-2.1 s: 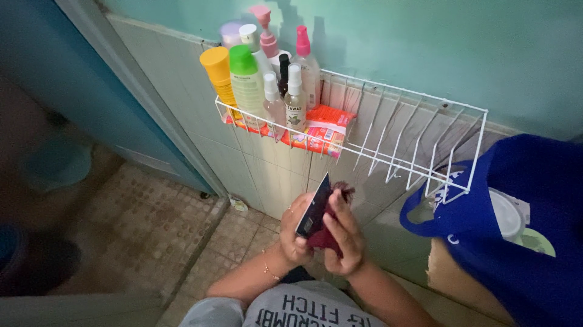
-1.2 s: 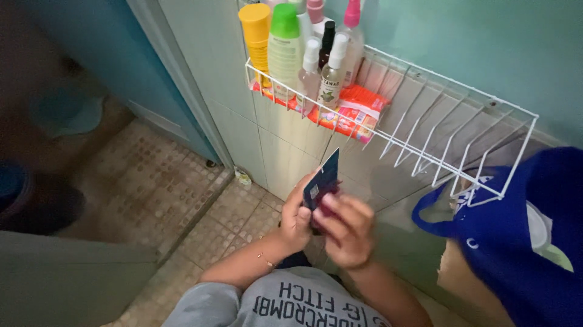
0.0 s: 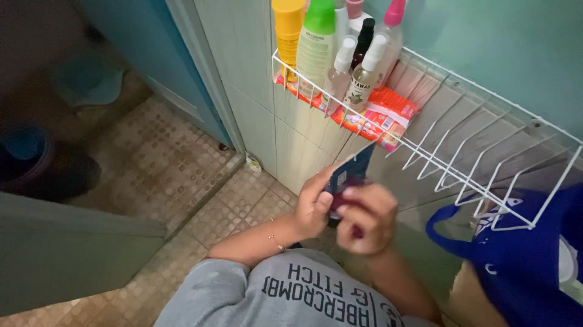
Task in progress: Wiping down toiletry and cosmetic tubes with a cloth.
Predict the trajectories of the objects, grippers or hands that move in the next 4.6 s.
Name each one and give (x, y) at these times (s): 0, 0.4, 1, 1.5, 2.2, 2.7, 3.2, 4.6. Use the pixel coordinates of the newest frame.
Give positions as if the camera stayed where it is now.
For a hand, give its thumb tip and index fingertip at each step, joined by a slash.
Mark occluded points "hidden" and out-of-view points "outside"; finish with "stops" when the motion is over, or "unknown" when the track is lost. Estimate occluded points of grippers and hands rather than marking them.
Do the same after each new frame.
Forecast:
dark blue Kahf tube: (346, 182) (349, 194) (363, 205) (375, 222) (379, 227) (378, 222) (374, 210) (342, 149)
maroon cloth: (350, 202) (371, 202) (394, 198) (405, 209) (410, 211) (404, 207) (383, 205) (335, 184)
left hand: (328, 196)/(347, 163) (339, 202)/(356, 168) (351, 212)/(374, 179) (367, 226)/(389, 195) (377, 229)/(396, 195) (371, 233)/(388, 190) (366, 220)/(384, 180) (322, 158)/(350, 136)
right hand: (349, 207)/(347, 205) (363, 203)/(364, 202) (375, 206)/(380, 199) (387, 219)/(403, 194) (401, 229)/(425, 186) (395, 220)/(404, 201) (378, 228)/(377, 207) (332, 197)/(335, 174)

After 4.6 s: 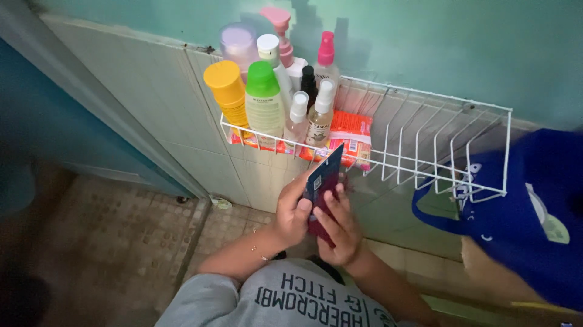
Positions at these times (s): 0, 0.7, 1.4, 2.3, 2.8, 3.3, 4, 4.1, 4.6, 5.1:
dark blue Kahf tube: (321, 183) (334, 207) (333, 191) (327, 196) (328, 189) (321, 191) (299, 196) (300, 203) (295, 200) (313, 206)
maroon cloth: (323, 213) (355, 201) (341, 205) (344, 194) (338, 199) (330, 201) (309, 204) (315, 201) (304, 208) (316, 223)
left hand: (308, 201)/(322, 167) (326, 218)/(347, 182) (323, 204)/(342, 171) (319, 206)/(340, 171) (317, 202)/(337, 170) (310, 202)/(328, 174) (287, 205)/(303, 180) (290, 208)/(305, 182) (285, 206)/(299, 181) (301, 214)/(310, 186)
right hand: (326, 226)/(321, 205) (345, 222)/(350, 191) (335, 227)/(340, 201) (342, 215)/(345, 185) (335, 217)/(338, 191) (326, 221)/(328, 194) (306, 224)/(303, 197) (309, 219)/(310, 186) (305, 225)/(297, 200) (319, 241)/(312, 212)

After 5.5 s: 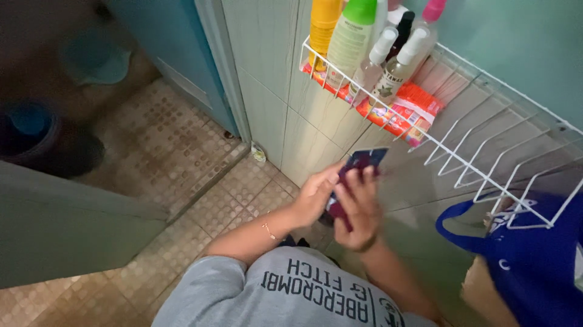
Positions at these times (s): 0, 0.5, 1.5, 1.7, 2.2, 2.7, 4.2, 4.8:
dark blue Kahf tube: (352, 174) (364, 173) (359, 182) (364, 180) (362, 164) (388, 139) (406, 127) (412, 131)
maroon cloth: (347, 191) (349, 201) (377, 186) (374, 187) (389, 184) (407, 153) (415, 142) (412, 138)
left hand: (332, 177)/(352, 159) (337, 179)/(361, 163) (345, 177)/(366, 160) (355, 181)/(375, 141) (372, 199)/(352, 137) (386, 164)/(382, 115) (396, 132)/(409, 101) (391, 138)/(401, 111)
right hand: (344, 211)/(345, 183) (345, 220)/(343, 195) (368, 202)/(369, 173) (369, 202)/(378, 171) (382, 201)/(402, 172) (398, 171)/(404, 147) (409, 153)/(431, 112) (407, 148)/(426, 111)

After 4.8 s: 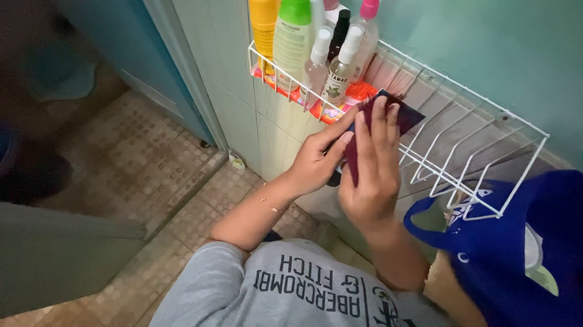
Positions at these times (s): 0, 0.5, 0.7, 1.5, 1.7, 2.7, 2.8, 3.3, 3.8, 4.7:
dark blue Kahf tube: (369, 129) (368, 132) (381, 121) (374, 122) (367, 127) (370, 117) (361, 118) (360, 119) (367, 116) (358, 120)
maroon cloth: (362, 136) (392, 128) (359, 143) (351, 162) (374, 150) (345, 155) (367, 146) (370, 146) (349, 154) (350, 175)
left hand: (349, 138)/(357, 110) (357, 136)/(367, 101) (350, 133)/(358, 103) (333, 118)/(358, 96) (333, 118)/(358, 94) (331, 115)/(357, 93) (330, 115)/(357, 91) (331, 113)/(357, 90) (328, 113)/(355, 91) (348, 146)/(332, 95)
right hand: (360, 147)/(370, 108) (378, 142)/(401, 95) (358, 155)/(369, 116) (350, 179)/(352, 145) (363, 170)/(374, 130) (347, 177)/(340, 144) (360, 169)/(359, 131) (364, 162)/(369, 125) (346, 177)/(341, 145) (341, 192)/(345, 168)

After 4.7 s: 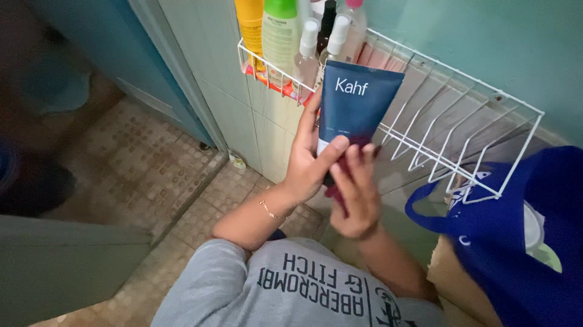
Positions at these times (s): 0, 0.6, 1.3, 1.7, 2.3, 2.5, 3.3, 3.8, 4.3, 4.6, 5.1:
dark blue Kahf tube: (352, 111) (321, 128) (346, 168) (338, 159) (338, 169) (340, 166) (346, 178) (336, 175) (323, 177) (322, 174) (319, 180)
maroon cloth: (346, 168) (365, 173) (388, 165) (380, 166) (367, 157) (372, 158) (417, 160) (416, 167) (419, 175) (390, 160) (385, 166)
left hand: (342, 138)/(323, 87) (329, 159)/(315, 114) (346, 188)/(362, 140) (350, 181)/(351, 127) (350, 182)/(350, 127) (349, 178)/(347, 136) (348, 198)/(363, 146) (351, 195)/(358, 144) (341, 195)/(345, 144) (338, 191)/(340, 140) (334, 194)/(338, 148)
right hand: (339, 186)/(340, 161) (349, 181)/(382, 144) (380, 173)/(388, 141) (382, 183)/(389, 154) (359, 174)/(369, 161) (365, 165)/(385, 136) (413, 157)/(418, 145) (410, 168)/(432, 134) (421, 184)/(423, 149) (385, 166)/(399, 154) (376, 168)/(389, 156)

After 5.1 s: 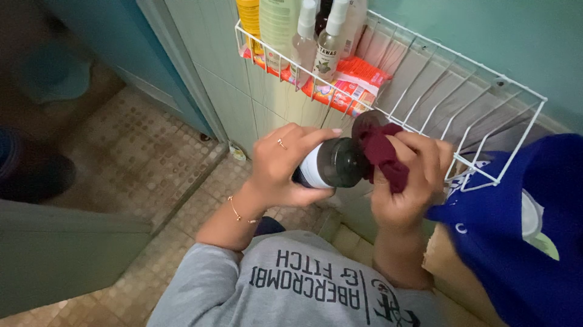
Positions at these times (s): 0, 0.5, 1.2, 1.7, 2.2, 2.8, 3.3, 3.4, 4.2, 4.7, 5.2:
dark blue Kahf tube: (315, 166) (315, 171) (319, 169) (328, 163) (311, 157) (320, 147) (319, 150) (319, 148) (322, 139) (320, 134) (315, 147)
maroon cloth: (383, 153) (385, 159) (373, 179) (377, 173) (433, 165) (409, 166) (374, 169) (374, 164) (343, 158) (328, 168) (340, 160)
left hand: (331, 181)/(334, 133) (334, 188)/(338, 139) (337, 181)/(342, 135) (328, 176)/(344, 133) (330, 167)/(325, 125) (332, 163)/(330, 116) (329, 164)/(328, 118) (335, 167)/(332, 117) (321, 144)/(322, 102) (300, 132)/(324, 101) (319, 156)/(314, 102)
right hand: (373, 155)/(387, 142) (372, 154)/(384, 146) (359, 190)/(371, 167) (368, 167)/(374, 159) (441, 171)/(453, 149) (418, 171)/(432, 139) (377, 170)/(390, 146) (374, 169)/(391, 145) (334, 173)/(353, 145) (324, 183)/(338, 154) (326, 179)/(350, 151)

